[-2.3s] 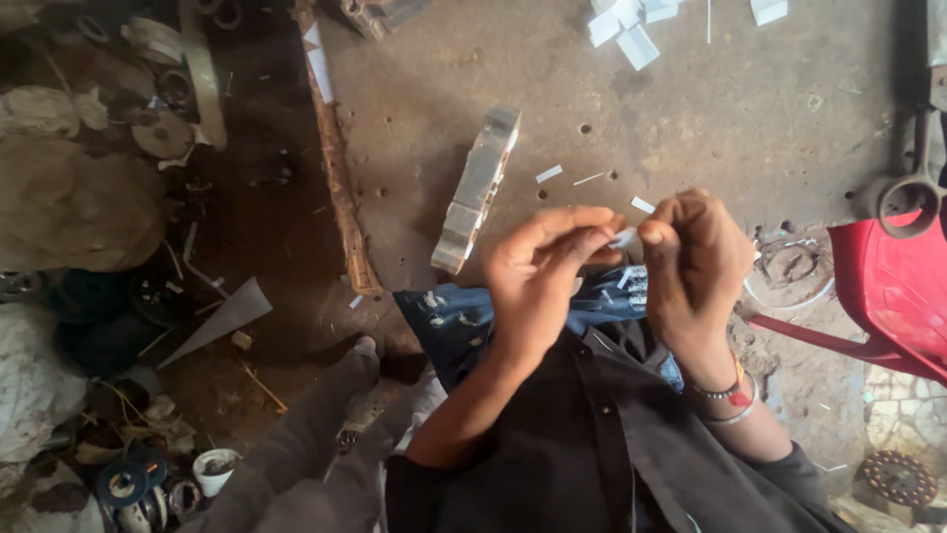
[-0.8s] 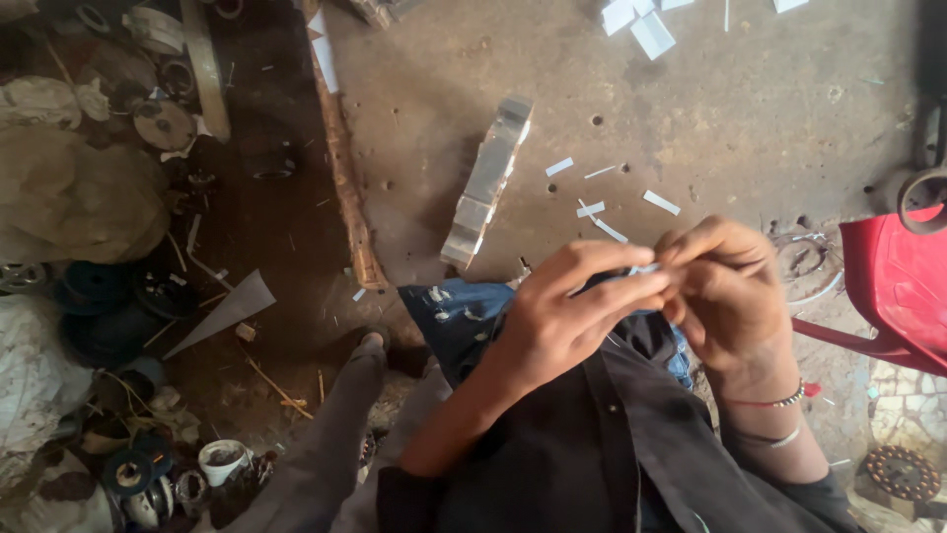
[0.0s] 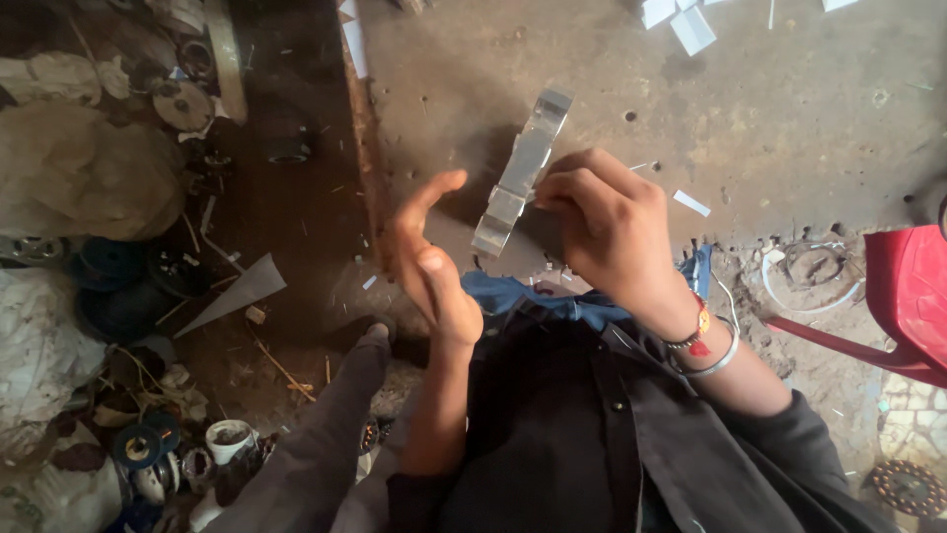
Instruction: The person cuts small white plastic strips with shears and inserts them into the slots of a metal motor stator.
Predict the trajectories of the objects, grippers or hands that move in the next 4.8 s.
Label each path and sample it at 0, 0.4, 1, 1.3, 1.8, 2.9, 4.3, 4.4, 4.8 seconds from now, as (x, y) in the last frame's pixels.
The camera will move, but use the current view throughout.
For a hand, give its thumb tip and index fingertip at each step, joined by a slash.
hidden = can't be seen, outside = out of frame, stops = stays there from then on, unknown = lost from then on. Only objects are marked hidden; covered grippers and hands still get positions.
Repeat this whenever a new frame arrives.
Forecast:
metal motor stator: (521, 173) (527, 171) (529, 175) (524, 172) (531, 167) (601, 201) (526, 170) stops
left hand: (430, 265)/(439, 201) (452, 245)/(470, 160) (446, 241)/(465, 144) (444, 242)/(467, 147) (474, 241)/(483, 165) (575, 267)/(519, 192) (495, 232)/(496, 212) (494, 231)/(492, 206) (500, 235)/(487, 194)
right hand: (554, 197)/(549, 192) (547, 195)/(550, 185) (552, 174)/(566, 171) (544, 178)/(565, 169) (558, 169)/(580, 159) (587, 154)/(646, 110) (548, 178)/(554, 176) stops

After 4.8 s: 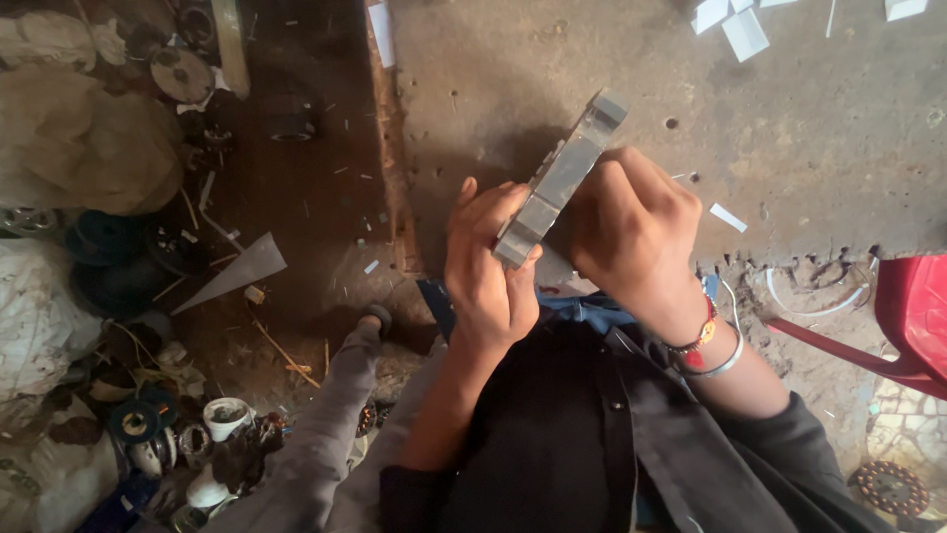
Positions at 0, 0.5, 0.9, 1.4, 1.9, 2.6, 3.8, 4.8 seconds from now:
metal motor stator: (559, 179) (562, 184) (558, 177) (552, 173) (583, 200) (605, 224) (605, 222) (488, 135)
left hand: (530, 247)/(518, 202) (567, 246)/(520, 181) (559, 238)/(515, 170) (546, 234)/(518, 178) (543, 258)/(513, 212) (569, 273)/(540, 245) (587, 281)/(582, 259) (441, 159)/(451, 132)
right hand: (583, 193)/(592, 193) (586, 200)/(597, 199) (578, 205)/(589, 200) (605, 213)/(630, 224) (642, 207)/(714, 145) (620, 179)/(667, 141) (616, 186)/(681, 144) (572, 230)/(578, 207)

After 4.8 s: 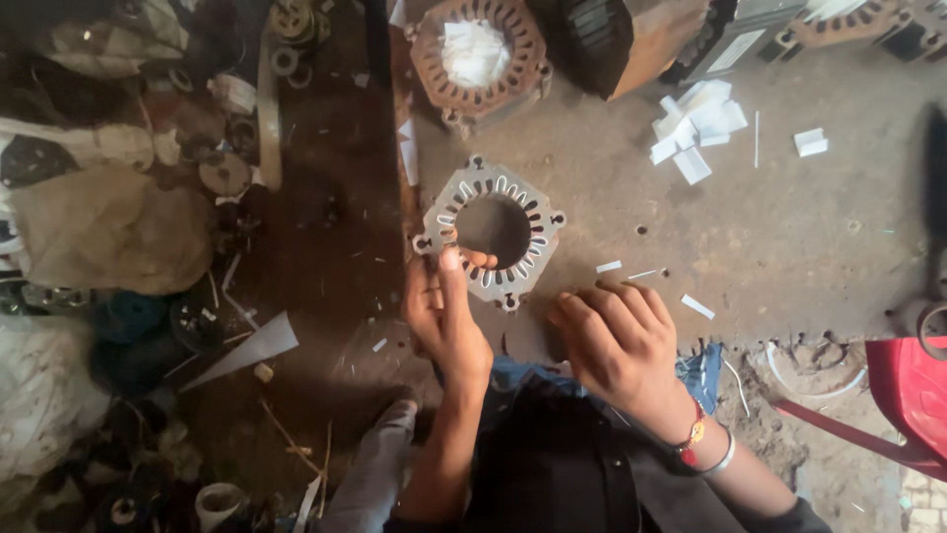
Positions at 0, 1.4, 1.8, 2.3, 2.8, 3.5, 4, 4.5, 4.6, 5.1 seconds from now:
metal motor stator: (490, 232) (550, 267) stops
large metal shears: (938, 259) (938, 259) (938, 259) (938, 259) (938, 259) outside outside (814, 399) (789, 405) (729, 410)
small white plastic strip: hidden hidden hidden hidden hidden hidden hidden (708, 272) (697, 271) (681, 271)
left hand: (450, 253)/(458, 231) (548, 312)/(514, 267) (554, 297)/(528, 259) (555, 312)/(486, 244) (522, 360)/(441, 311) (683, 171)/(690, 143) (730, 271)/(738, 253) (699, 276)/(715, 250) (688, 272)/(702, 250) (665, 268)/(686, 252)
right hand: (565, 313)/(568, 293) (577, 297)/(584, 287) (566, 315)/(558, 291) (563, 313)/(564, 295) (909, 291)/(915, 284) outside (891, 368)/outside (765, 451)/(712, 403) (756, 470)/(694, 412) (737, 476)/(671, 439)

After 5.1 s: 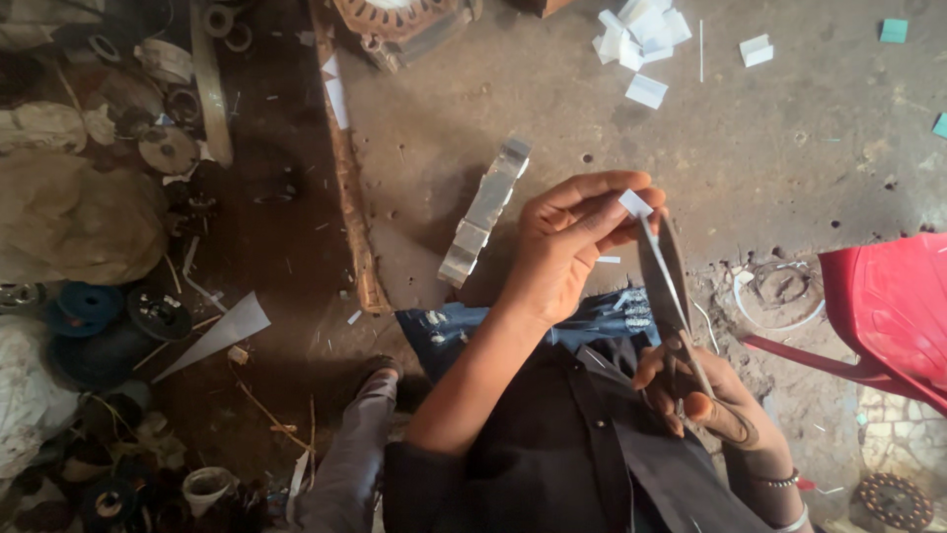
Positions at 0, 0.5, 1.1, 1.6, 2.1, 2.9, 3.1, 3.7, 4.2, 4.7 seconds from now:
small white plastic strip: (635, 204) (646, 229) (657, 236) (656, 216) (647, 220) (653, 236) (656, 236) (643, 231) (647, 237) (675, 244)
left hand: (618, 203)/(639, 184) (627, 227)/(643, 207) (638, 238)/(649, 213) (638, 222)/(654, 192) (644, 232)/(656, 205) (639, 233)/(652, 213) (642, 236)/(658, 215) (633, 238)/(651, 214) (633, 236)/(651, 204) (652, 234)/(669, 190)
right hand: (704, 407)/(643, 379) (696, 409)/(648, 389) (676, 402)/(652, 392) (689, 397)/(645, 389) (680, 402)/(645, 385) (674, 402)/(647, 382) (659, 397)/(648, 374) (646, 387)/(652, 371) (692, 404)/(644, 382) (659, 397)/(642, 372)

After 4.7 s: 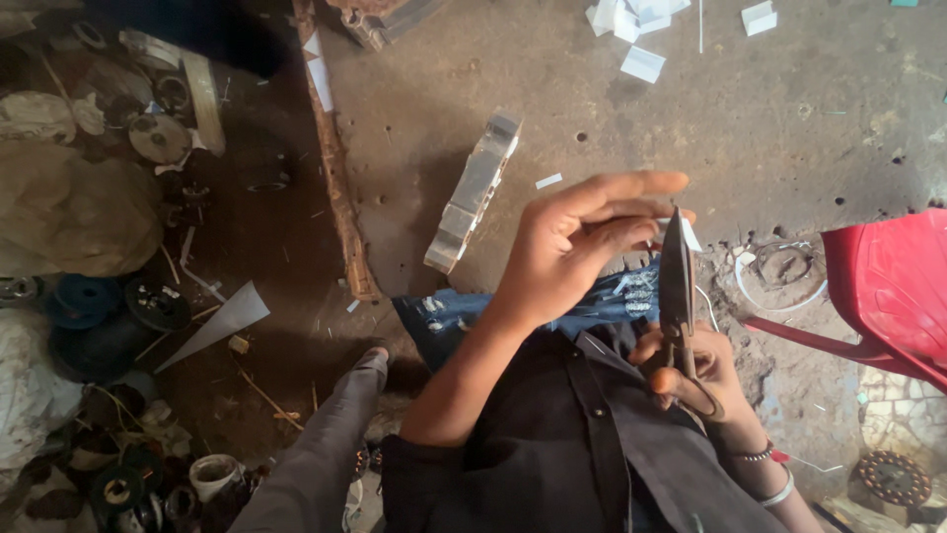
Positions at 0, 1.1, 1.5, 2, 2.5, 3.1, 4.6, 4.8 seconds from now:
large metal shears: (678, 323) (681, 302) (656, 306) (653, 300) (665, 302) (715, 284) (722, 279) (726, 276)
small white plastic strip: (673, 231) (637, 212) (636, 200) (634, 218) (638, 219) (727, 202) stops
left hand: (649, 220)/(667, 173) (617, 210)/(622, 185) (610, 212)/(606, 190) (616, 223)/(601, 195) (620, 219)/(604, 188) (642, 241)/(637, 217) (676, 40)/(680, 16) (671, 47)/(675, 31)
right hand: (658, 384)/(642, 358) (648, 358)/(650, 315) (621, 343)/(646, 314) (623, 352)/(640, 308) (632, 356)/(643, 311) (674, 309)/(676, 307) (674, 305)/(675, 299) (676, 307)/(678, 299)

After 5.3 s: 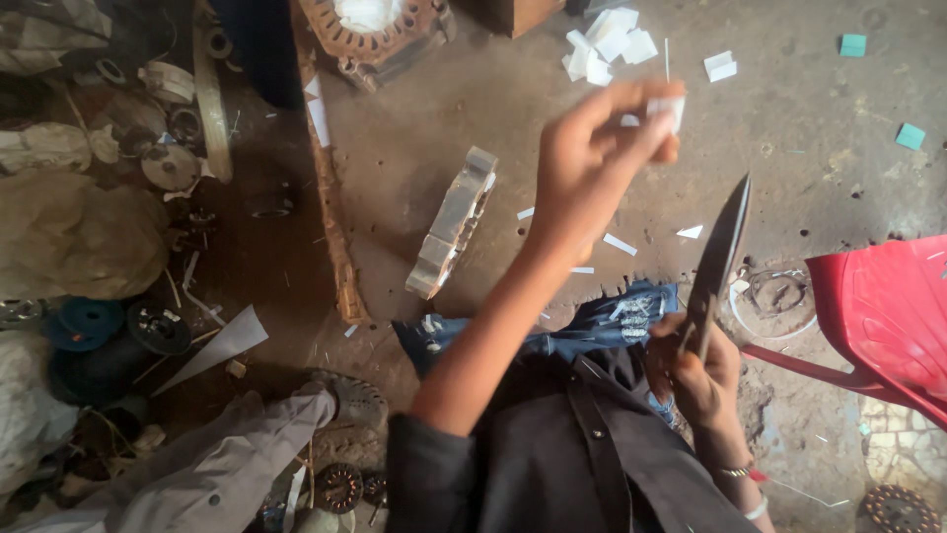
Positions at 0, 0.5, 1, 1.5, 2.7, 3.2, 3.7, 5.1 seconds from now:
large metal shears: (703, 303) (659, 329) (644, 333) (652, 330) (644, 332) (655, 333) (814, 226) (791, 174)
small white plastic strip: (666, 113) (619, 186) (619, 202) (629, 222) (625, 213) (641, 229) (602, 204) (545, 308)
left hand: (664, 121)/(671, 94) (604, 189)/(618, 164) (597, 205)/(615, 181) (609, 230)/(615, 211) (608, 215)/(618, 190) (622, 231)/(630, 217) (596, 213)/(607, 191) (546, 313)/(530, 301)
right hand: (684, 365)/(657, 329) (691, 408)/(630, 379) (676, 406)/(631, 383) (670, 398)/(633, 378) (660, 398)/(624, 374) (662, 402)/(631, 379) (772, 297)/(790, 270) (564, 331)/(560, 304)

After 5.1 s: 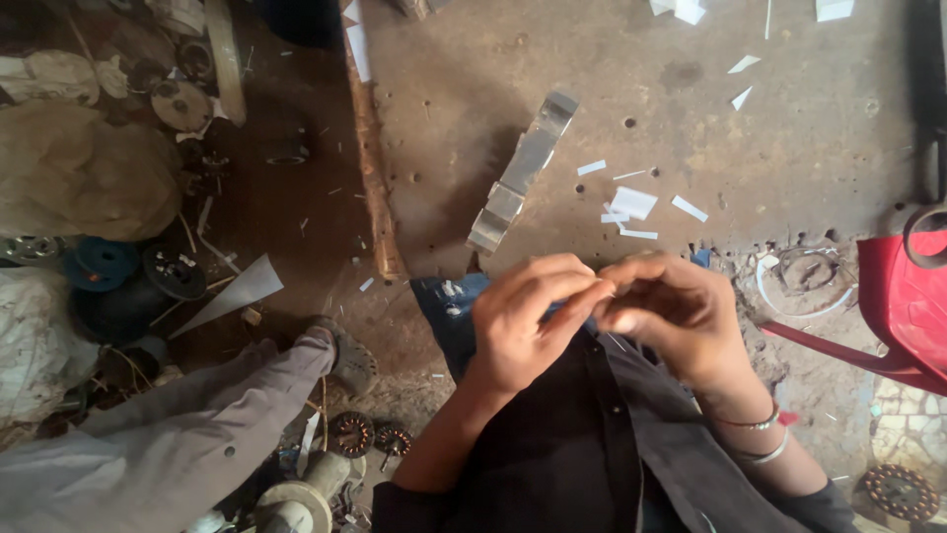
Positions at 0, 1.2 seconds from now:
small white plastic strip: (604, 281) (557, 210)
left hand: (608, 288)/(593, 274) (461, 182)/(490, 189)
right hand: (618, 307)/(617, 278) (567, 216)/(581, 205)

